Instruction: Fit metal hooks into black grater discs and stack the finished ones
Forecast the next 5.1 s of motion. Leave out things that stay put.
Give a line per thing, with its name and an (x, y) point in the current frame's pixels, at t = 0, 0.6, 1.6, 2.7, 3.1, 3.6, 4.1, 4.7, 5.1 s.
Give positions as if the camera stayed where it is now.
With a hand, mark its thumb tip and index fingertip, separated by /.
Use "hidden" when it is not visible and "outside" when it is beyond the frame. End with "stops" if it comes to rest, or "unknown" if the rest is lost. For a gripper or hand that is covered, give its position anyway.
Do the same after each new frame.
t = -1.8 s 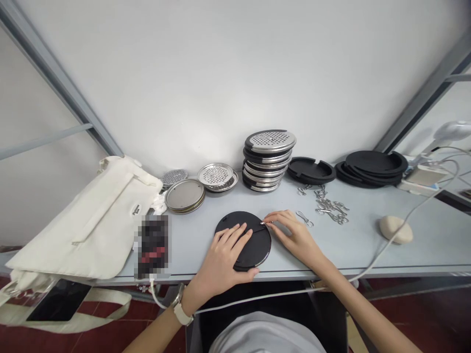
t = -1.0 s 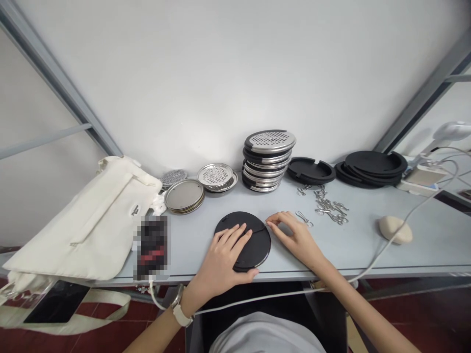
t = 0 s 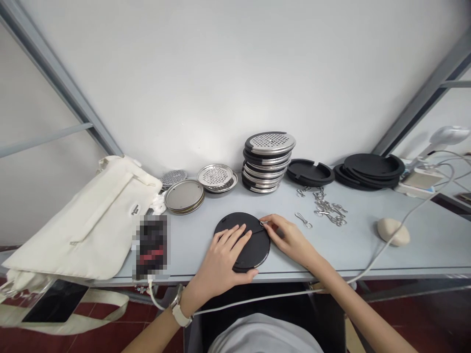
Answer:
right hand: (266, 226)/(259, 224) (266, 228)/(259, 224) (266, 229)/(259, 225) (266, 230)/(259, 224) (265, 230)/(260, 224) (266, 230)/(260, 224) (266, 228)/(263, 226) (269, 225)/(268, 229) (267, 226)/(266, 230)

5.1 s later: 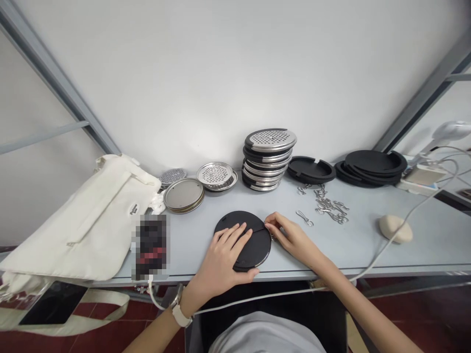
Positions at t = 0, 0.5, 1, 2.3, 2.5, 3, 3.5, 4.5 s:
right hand: (269, 224)/(267, 228) (265, 222)/(258, 223) (267, 227)/(257, 222) (269, 226)/(261, 222) (272, 222)/(266, 217) (272, 222)/(269, 225) (271, 221)/(270, 226) (267, 224)/(258, 222)

